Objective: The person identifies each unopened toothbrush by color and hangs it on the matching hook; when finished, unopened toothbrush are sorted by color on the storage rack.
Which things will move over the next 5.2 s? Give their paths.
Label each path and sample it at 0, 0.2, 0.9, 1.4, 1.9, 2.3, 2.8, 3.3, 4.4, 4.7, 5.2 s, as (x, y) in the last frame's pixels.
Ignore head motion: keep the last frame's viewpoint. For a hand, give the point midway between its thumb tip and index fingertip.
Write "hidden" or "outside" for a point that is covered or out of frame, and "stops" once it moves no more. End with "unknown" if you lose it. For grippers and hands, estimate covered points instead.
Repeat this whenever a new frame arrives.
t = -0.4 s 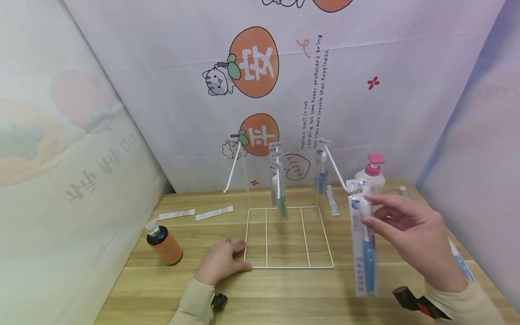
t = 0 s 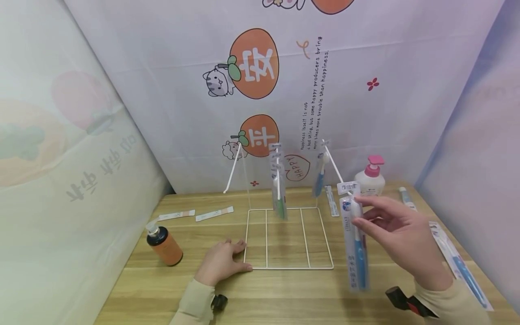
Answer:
packaged blue toothbrush: (354, 238) (349, 234) (328, 196) (323, 183) (324, 179) (322, 175) stops
packaged blue toothbrush: (459, 265) (459, 265) (459, 265) (459, 265) (459, 265) (459, 265) (459, 265) (459, 265) (459, 265) (459, 265) (443, 260)
right hand: (361, 213) (356, 212) (341, 182) (335, 169) (334, 165) (332, 165) (333, 166) (357, 174) (447, 241) (442, 239) (433, 234)

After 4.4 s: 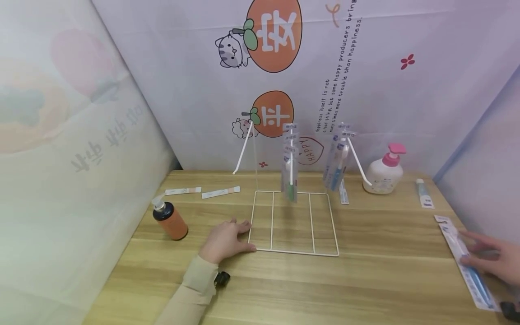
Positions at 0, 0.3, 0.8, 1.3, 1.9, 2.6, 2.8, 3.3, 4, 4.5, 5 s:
packaged blue toothbrush: (465, 261) (465, 261) (460, 261) (460, 264) (465, 266) (423, 236) (405, 229) (368, 229) (349, 199) (342, 179) hidden
right hand: (464, 241) (459, 238) (449, 232) (450, 233) (454, 234) (434, 206) (420, 204) (390, 213) (361, 188) (354, 167) unknown

